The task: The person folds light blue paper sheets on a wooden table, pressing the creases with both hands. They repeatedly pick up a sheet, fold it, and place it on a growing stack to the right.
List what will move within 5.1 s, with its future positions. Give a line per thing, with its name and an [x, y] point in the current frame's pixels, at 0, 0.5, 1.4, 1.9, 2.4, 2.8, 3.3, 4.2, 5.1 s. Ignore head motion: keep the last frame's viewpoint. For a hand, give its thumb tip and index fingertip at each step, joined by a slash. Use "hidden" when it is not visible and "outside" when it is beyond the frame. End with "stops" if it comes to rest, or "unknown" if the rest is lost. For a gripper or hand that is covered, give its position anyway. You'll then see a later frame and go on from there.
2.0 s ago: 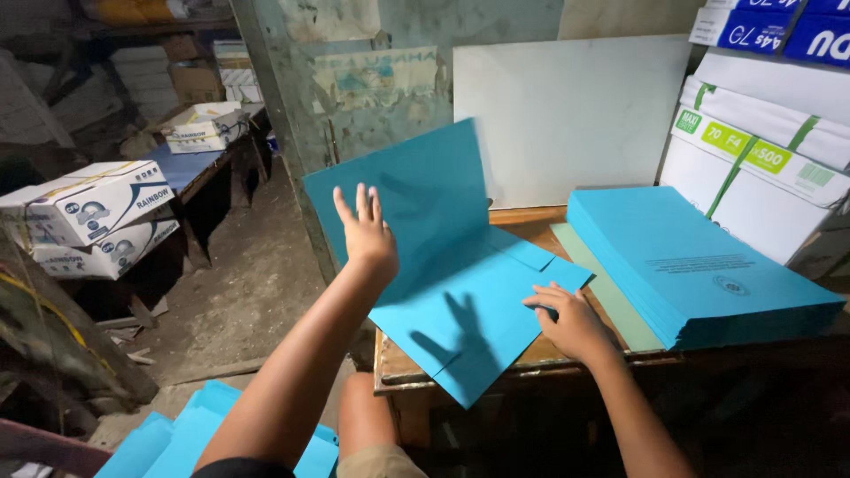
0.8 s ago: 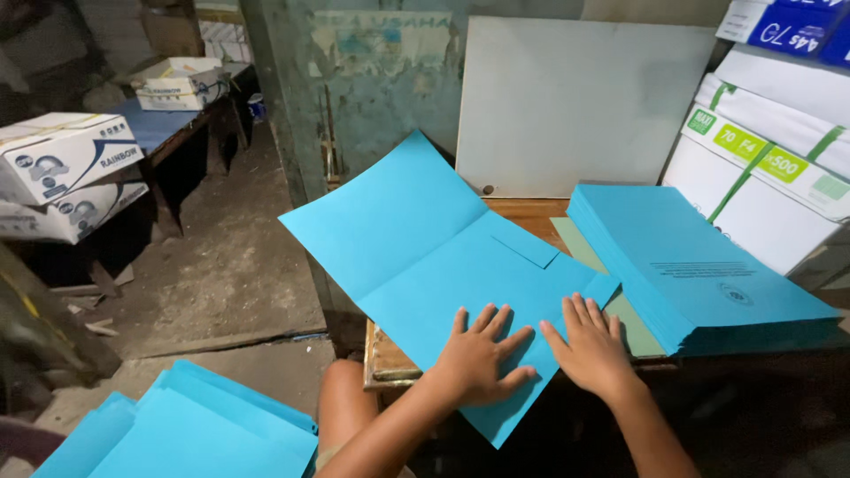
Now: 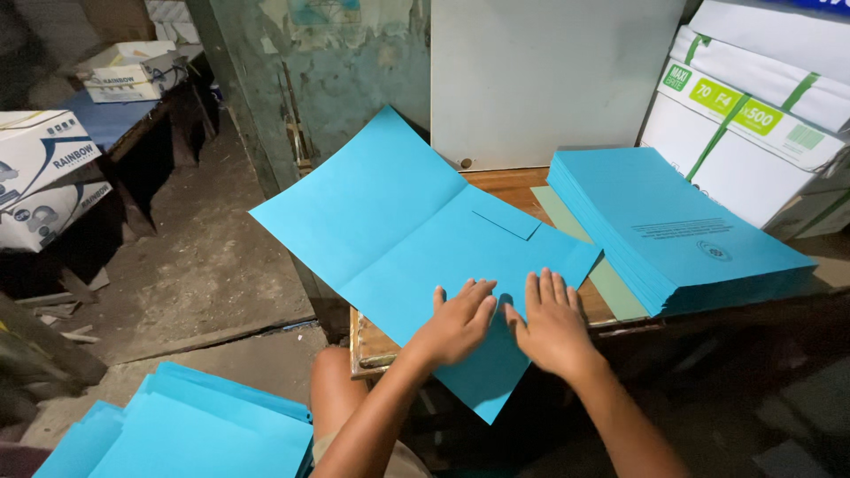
light blue paper folder: [418, 252] [419, 254] [387, 258] [379, 263] [397, 270] [389, 269] [403, 324] [419, 354] [412, 346]
left hand: [492, 298]/[497, 285] [496, 324]/[494, 297] [492, 336]/[483, 296] [471, 321]/[468, 313] [455, 336]/[456, 304] [459, 332]/[460, 299] [522, 385]/[506, 340] [478, 308]/[466, 272] [453, 257]/[445, 232]
right hand: [506, 303]/[533, 278] [505, 277]/[541, 252] [481, 290]/[500, 264] [482, 294]/[483, 266] [480, 300]/[490, 260] [458, 329]/[464, 284] [468, 280]/[475, 250] [484, 269]/[491, 259] [433, 247]/[446, 231]

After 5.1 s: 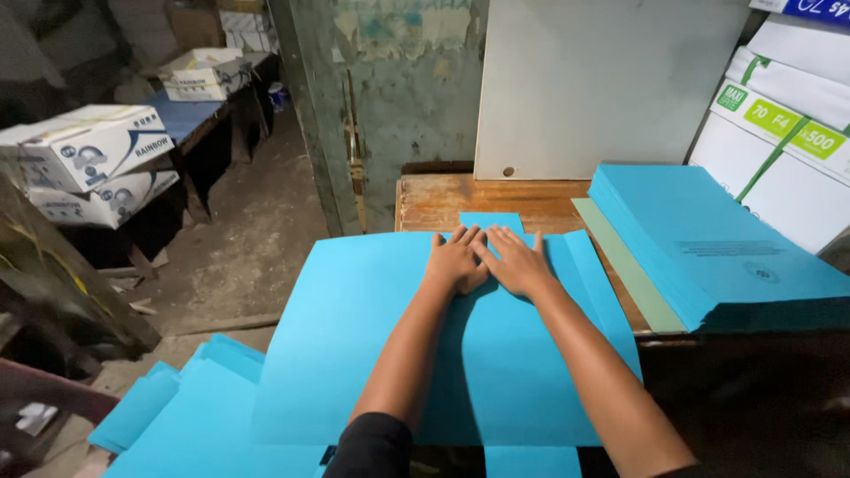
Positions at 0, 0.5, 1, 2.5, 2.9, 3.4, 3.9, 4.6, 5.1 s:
light blue paper folder: [445, 339] [442, 337] [449, 339] [455, 329] [453, 338] [83, 462] outside [245, 424] [245, 424]
left hand: [491, 257]/[484, 233] [485, 257]/[483, 233] [488, 252]/[476, 234] [409, 259]/[370, 248] [355, 301]/[348, 308] [71, 477]/outside outside outside/[144, 477] [472, 253]/[471, 226]
right hand: [473, 246]/[486, 232] [477, 243]/[496, 228] [482, 245]/[509, 224] [577, 317]/[610, 292] [578, 312]/[604, 293] [385, 289]/[375, 263] [291, 364]/[272, 343] [275, 396]/[249, 352] [476, 257]/[475, 221]

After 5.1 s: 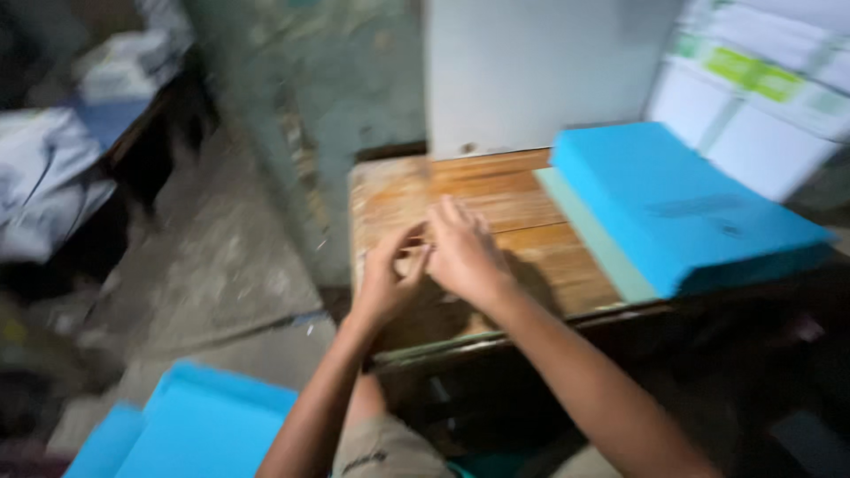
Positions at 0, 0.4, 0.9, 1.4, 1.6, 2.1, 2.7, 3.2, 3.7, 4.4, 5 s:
light blue paper folder: [677, 197] [677, 197] [558, 209] [463, 253] [443, 269] [446, 256] [460, 264] [397, 286] [408, 293] [399, 297] [390, 285]
left hand: [428, 249]/[423, 220] [601, 229]/[611, 196] [528, 256]/[530, 254] [527, 279]/[514, 278] [504, 296]/[496, 287] [503, 310]/[489, 293] [459, 157]/[473, 132] [390, 275]/[380, 247] [472, 349]/[467, 305] [455, 326]/[441, 295] [478, 257]/[481, 249]
right hand: [435, 250]/[428, 212] [633, 226]/[649, 213] [602, 257]/[597, 246] [553, 243]/[587, 206] [551, 238]/[577, 203] [556, 230]/[524, 228] [515, 259]/[525, 219] [521, 269]/[524, 229] [529, 256]/[537, 228] [505, 252]/[521, 229] [494, 243]/[506, 224]

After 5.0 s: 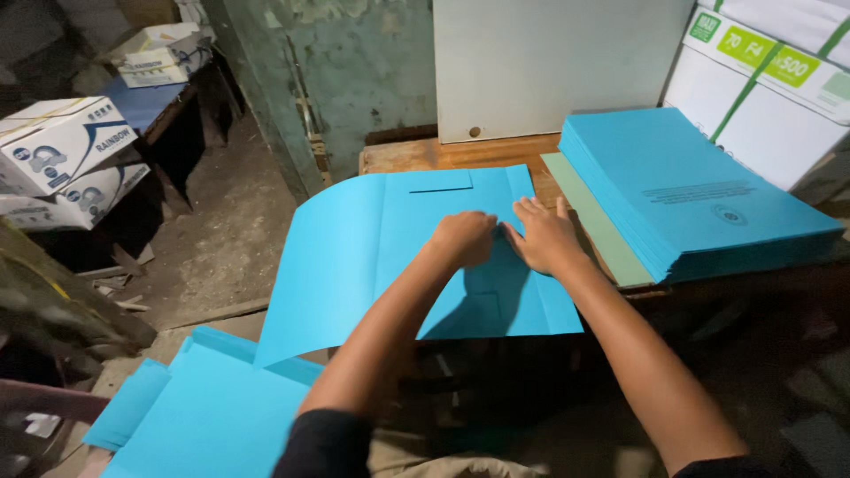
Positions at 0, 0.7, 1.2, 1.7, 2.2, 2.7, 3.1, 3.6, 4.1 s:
light blue paper folder: [398, 259] [401, 257] [400, 257] [404, 261] [391, 254] [399, 254] [407, 287] [401, 320] [402, 310]
left hand: [486, 238]/[490, 232] [528, 226]/[511, 200] [512, 242]/[507, 215] [507, 266]/[494, 229] [465, 314]/[463, 252] [465, 340]/[483, 263] [501, 383]/[495, 293] [456, 262]/[443, 236] [458, 225]/[442, 197]
right hand: [500, 224]/[514, 207] [549, 319]/[538, 300] [529, 274]/[532, 251] [505, 185]/[514, 173] [498, 177]/[509, 163] [484, 180]/[494, 172] [474, 197]/[485, 189] [469, 190]/[486, 194] [475, 207]/[457, 199]

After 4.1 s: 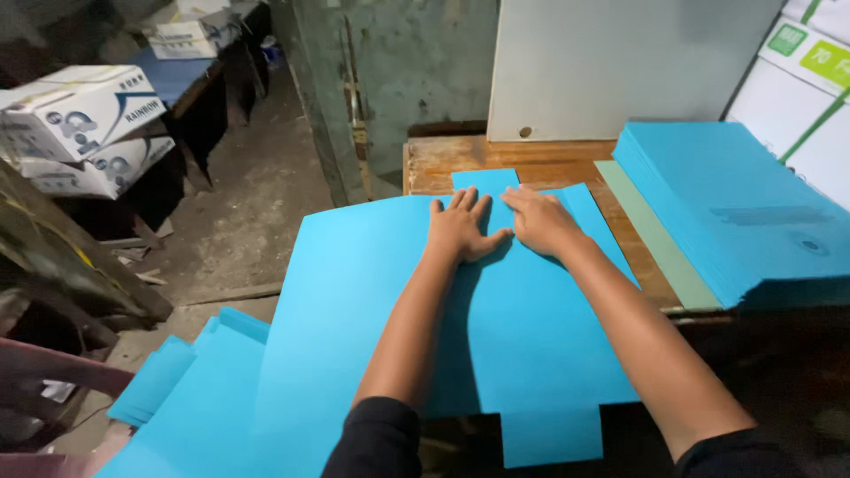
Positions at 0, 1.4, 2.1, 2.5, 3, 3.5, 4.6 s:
light blue paper folder: [438, 312] [455, 310] [471, 301] [377, 355] outside outside [272, 367]
left hand: [508, 230]/[488, 199] [495, 220]/[464, 196] [367, 306]/[368, 310] [239, 392]/[187, 382] outside outside [657, 323]/[667, 273]
right hand: [522, 212]/[502, 202] [564, 257]/[599, 237] [594, 262]/[647, 264] [523, 265]/[545, 250] [259, 345]/[265, 343] [288, 370]/[284, 349] [703, 247]/[726, 239]

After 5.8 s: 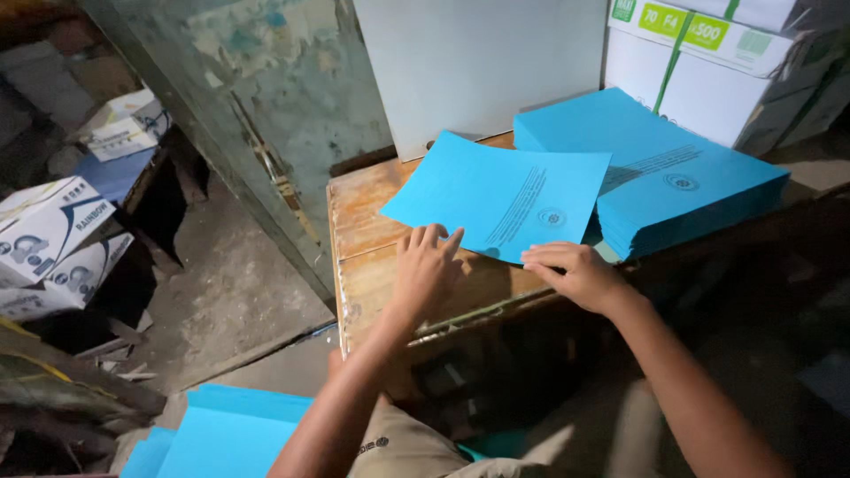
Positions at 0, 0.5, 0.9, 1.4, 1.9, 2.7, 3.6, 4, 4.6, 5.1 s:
light blue paper folder: [498, 197] [428, 250] [440, 248] [441, 242] [443, 232] [411, 301] [386, 288] [363, 284] [376, 280] [378, 283]
left hand: [457, 266]/[461, 234] [483, 252]/[482, 251] [518, 225]/[504, 238] [508, 237]/[498, 224] [448, 216]/[461, 181] [453, 292]/[444, 256] [438, 260]/[429, 238] [418, 249]/[406, 229] stops
right hand: [532, 267]/[523, 263] [530, 221]/[555, 182] [521, 201]/[510, 228] [525, 202]/[496, 245] [515, 221]/[522, 197] [496, 228]/[515, 221] [481, 256]/[504, 224] [490, 293]/[505, 258] [463, 222]/[477, 209] [446, 183]/[458, 170]

